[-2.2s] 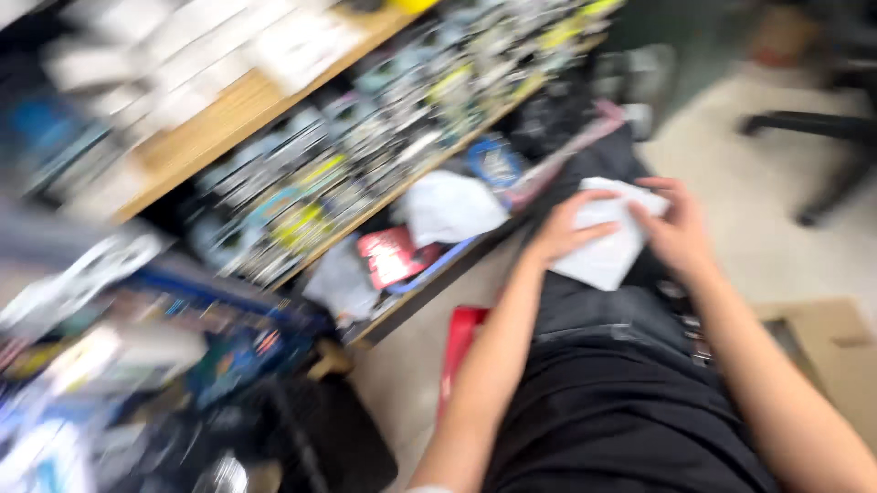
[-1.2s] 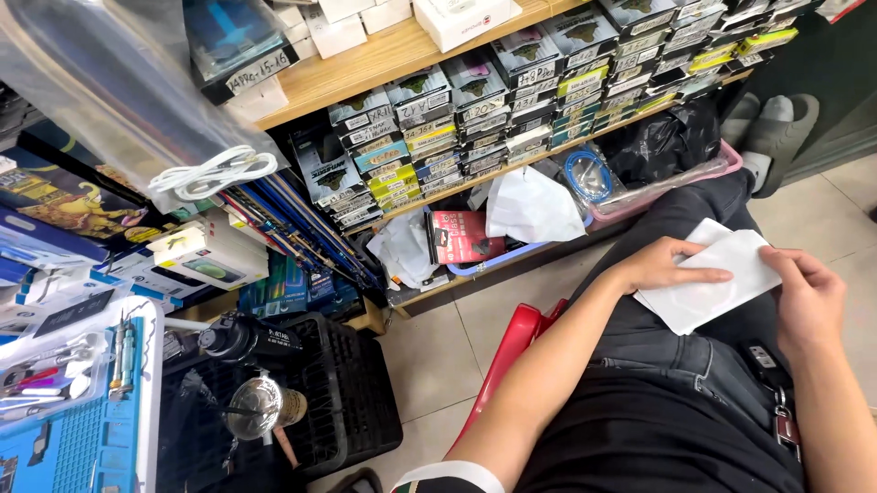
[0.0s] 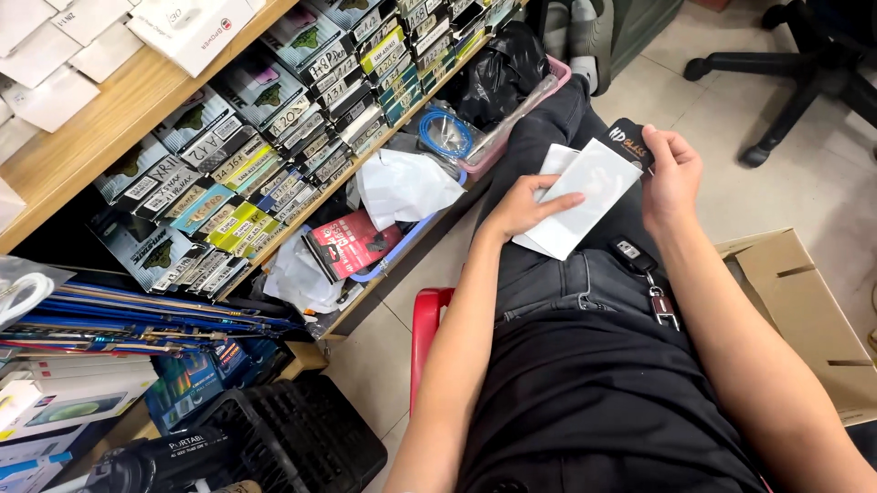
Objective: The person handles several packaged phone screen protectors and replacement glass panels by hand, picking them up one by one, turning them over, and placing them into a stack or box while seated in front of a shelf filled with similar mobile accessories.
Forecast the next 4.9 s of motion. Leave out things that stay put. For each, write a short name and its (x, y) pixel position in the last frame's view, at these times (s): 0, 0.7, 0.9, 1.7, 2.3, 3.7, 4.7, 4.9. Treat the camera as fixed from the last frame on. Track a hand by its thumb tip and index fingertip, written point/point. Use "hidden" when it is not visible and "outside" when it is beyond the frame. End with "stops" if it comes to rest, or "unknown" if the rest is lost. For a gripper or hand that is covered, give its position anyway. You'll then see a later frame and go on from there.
white paper sleeve: (582, 199) (548, 169) (470, 145) (568, 195) (559, 206) (547, 206) (550, 217) (550, 216)
black HD Glass screen protector: (626, 142) (564, 87) (433, 69) (618, 123) (610, 143) (586, 144) (597, 167) (594, 164)
stack of white-sleeved screen protectors: (550, 192) (521, 180) (465, 172) (537, 199) (532, 205) stops
left hand: (589, 204)/(586, 190) (545, 164)/(547, 161) (460, 144)/(463, 142) (574, 196)/(569, 186) (575, 193)/(572, 190) (559, 184)/(557, 180) (570, 198)/(568, 189) (570, 197)/(568, 187)
right hand: (643, 130)/(639, 142) (615, 143)/(602, 140) (615, 151)/(605, 156) (615, 147)/(615, 167) (624, 142)/(620, 161) (570, 201)/(554, 178) (619, 148)/(626, 113) (602, 158)/(614, 117)

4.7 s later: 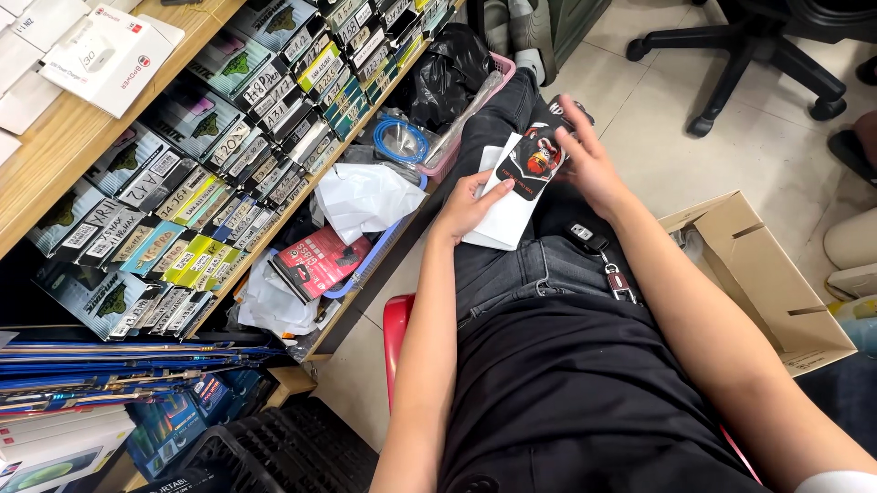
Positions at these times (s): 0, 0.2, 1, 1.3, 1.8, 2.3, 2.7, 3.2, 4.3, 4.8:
black HD Glass screen protector: (543, 151) (539, 149) (534, 142) (528, 132) (513, 126) (526, 134) (527, 135) (535, 144) (540, 137) (544, 131)
left hand: (521, 185)/(520, 176) (521, 184)/(519, 174) (516, 178)/(515, 172) (510, 175)/(509, 168) (491, 168)/(498, 163) (498, 175)/(504, 171) (506, 174)/(508, 174) (514, 180)/(516, 178) (515, 175)/(513, 170) (520, 174)/(518, 171)
right hand: (559, 130)/(562, 95) (545, 141)/(550, 101) (535, 154)/(533, 112) (521, 170)/(505, 148) (527, 168)/(506, 149) (552, 137)/(548, 107) (516, 176)/(505, 138) (563, 130)/(577, 93) (513, 193)/(497, 157) (535, 137)/(534, 99)

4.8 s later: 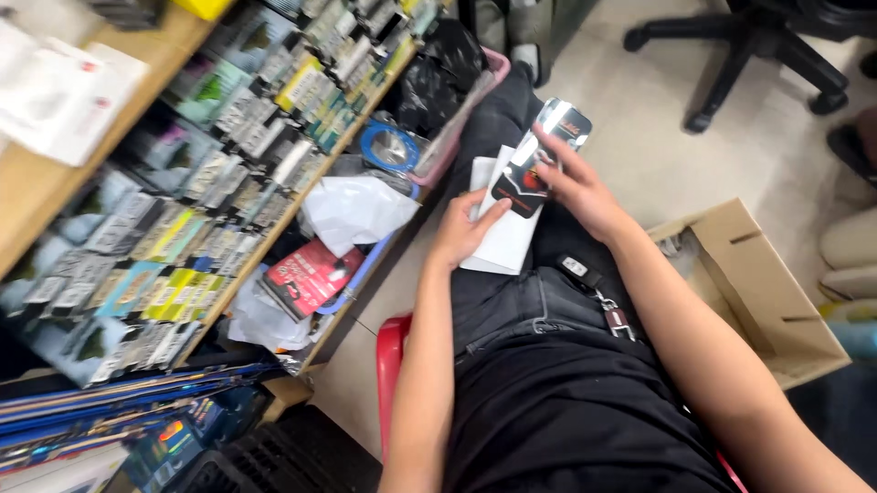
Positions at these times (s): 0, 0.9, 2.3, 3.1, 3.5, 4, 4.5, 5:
white paper sleeve: (507, 230) (488, 225) (509, 231) stops
left hand: (517, 202)/(513, 196) (496, 199)/(498, 196) (517, 206)/(520, 197) (505, 193)/(509, 186) (511, 201)/(513, 192) (514, 205)/(516, 195) (517, 207)/(519, 195) (521, 206)/(521, 193)
right hand: (533, 167)/(531, 123) (498, 213)/(478, 189) (522, 206)/(499, 193) (526, 209)/(503, 190) (569, 157)/(567, 122) (524, 205)/(499, 192) (540, 181)/(532, 147) (568, 158)/(580, 120)

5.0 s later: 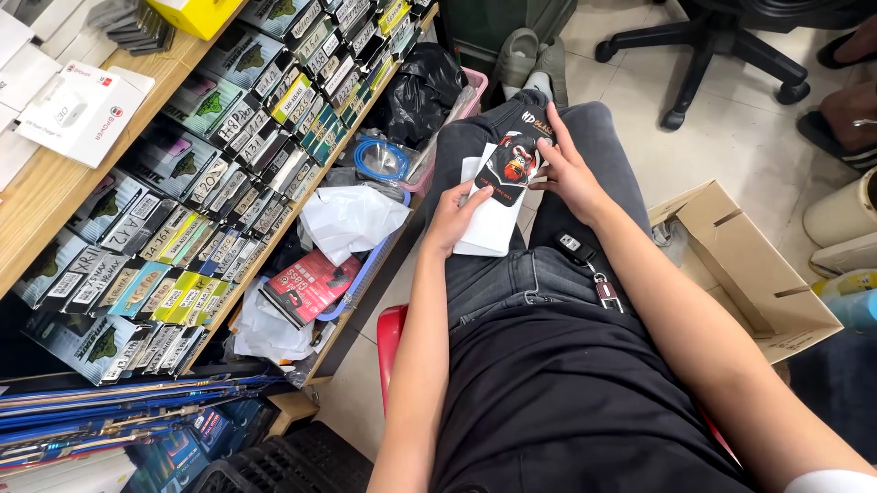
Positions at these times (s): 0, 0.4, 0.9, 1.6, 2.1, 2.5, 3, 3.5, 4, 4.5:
white paper sleeve: (492, 215) (483, 206) (490, 214) (485, 221) (489, 218) (491, 218) (492, 220) (490, 219) (498, 221) (534, 213)
black HD Glass screen protector: (517, 149) (503, 138) (515, 146) (515, 153) (537, 128) (544, 122) (546, 123) (533, 128) (523, 139) (549, 126)
stack of white-sleeved screen protectors: (469, 205) (460, 203) (465, 205) (465, 197) (468, 195) (471, 192) (471, 192) (468, 193) (478, 188) (504, 180)
left hand: (500, 189)/(500, 180) (485, 177)/(485, 169) (501, 189)/(498, 180) (482, 176)/(492, 180) (492, 182)/(495, 182) (495, 183)/(496, 182) (497, 182)/(498, 187) (491, 178)/(497, 182) (499, 178)/(507, 180) (524, 170)/(518, 197)
right hand: (540, 141)/(548, 107) (501, 197)/(484, 180) (527, 159)/(526, 148) (528, 159)/(528, 157) (538, 142)/(543, 131) (545, 135)/(548, 123) (545, 138)/(549, 124) (535, 145)/(536, 132) (527, 157)/(520, 154) (560, 153)/(571, 89)

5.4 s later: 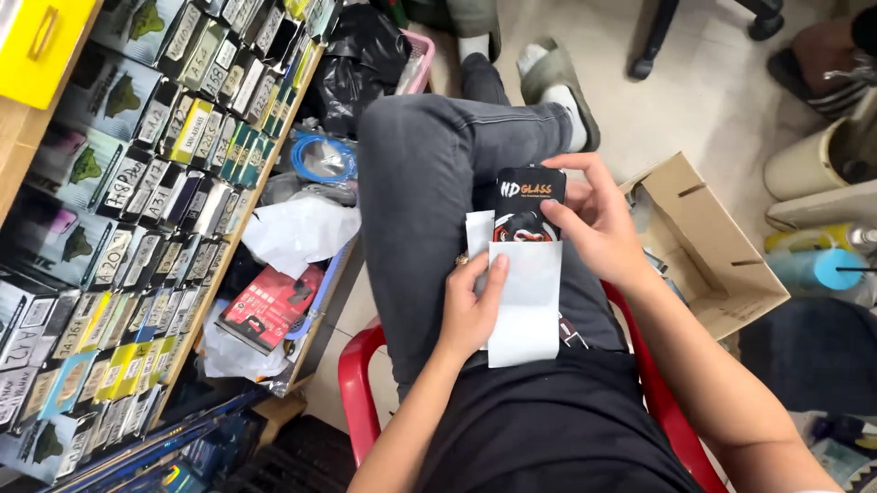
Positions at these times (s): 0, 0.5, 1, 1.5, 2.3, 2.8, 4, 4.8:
white paper sleeve: (525, 301) (509, 295) (499, 298) (592, 197) (643, 273) (627, 262) hidden hidden
black HD Glass screen protector: (529, 205) (509, 220) hidden hidden hidden hidden hidden hidden
stack of white-sleeved screen protectors: (478, 260) (471, 248) (478, 230) (486, 258) (494, 256) (475, 248) (471, 269) (468, 269)
left hand: (502, 261)/(514, 273) (489, 238)/(499, 230) (485, 237)/(497, 229) (477, 232)/(495, 240) (490, 243)/(500, 237) (471, 235)/(477, 224) (481, 239)/(479, 225) (490, 252)/(478, 237)
right hand: (546, 204)/(544, 168) (524, 236)/(517, 206) (518, 255)/(509, 234) (647, 164)/(647, 151) (656, 297)/(664, 292) (663, 207)/(663, 203) (521, 182)/(514, 173) (513, 182)/(510, 181)

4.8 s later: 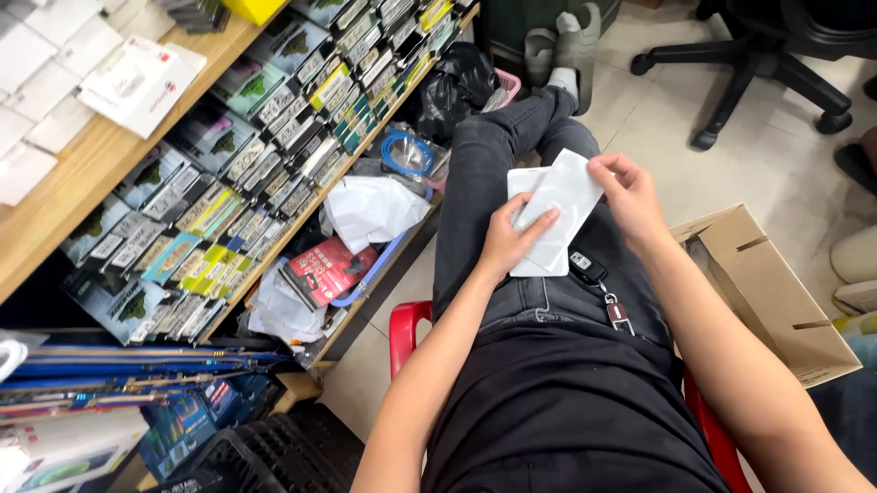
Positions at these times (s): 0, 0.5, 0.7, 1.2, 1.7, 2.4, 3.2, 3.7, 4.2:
white paper sleeve: (558, 211) (551, 214) (559, 216) (558, 215) (556, 214) (555, 213) (535, 224) (545, 235) (541, 230)
black HD Glass screen protector: hidden hidden hidden hidden (596, 145) (635, 154) (563, 166) (579, 179) (580, 168)
left hand: (561, 212)/(550, 205) (567, 220)/(552, 206) (570, 221)/(554, 209) (568, 223)/(553, 212) (560, 209)/(555, 209) (548, 203)/(555, 206) (529, 196)/(540, 203) (544, 204)/(554, 212) (539, 199)/(551, 208)
right hand: (589, 164)/(585, 166) (583, 171)/(585, 167) (587, 172)/(589, 166) (594, 166)/(593, 165) (583, 163)/(582, 172) (645, 132)/(635, 146) (551, 203)/(539, 168) (603, 156)/(607, 116) (556, 203)/(533, 189)

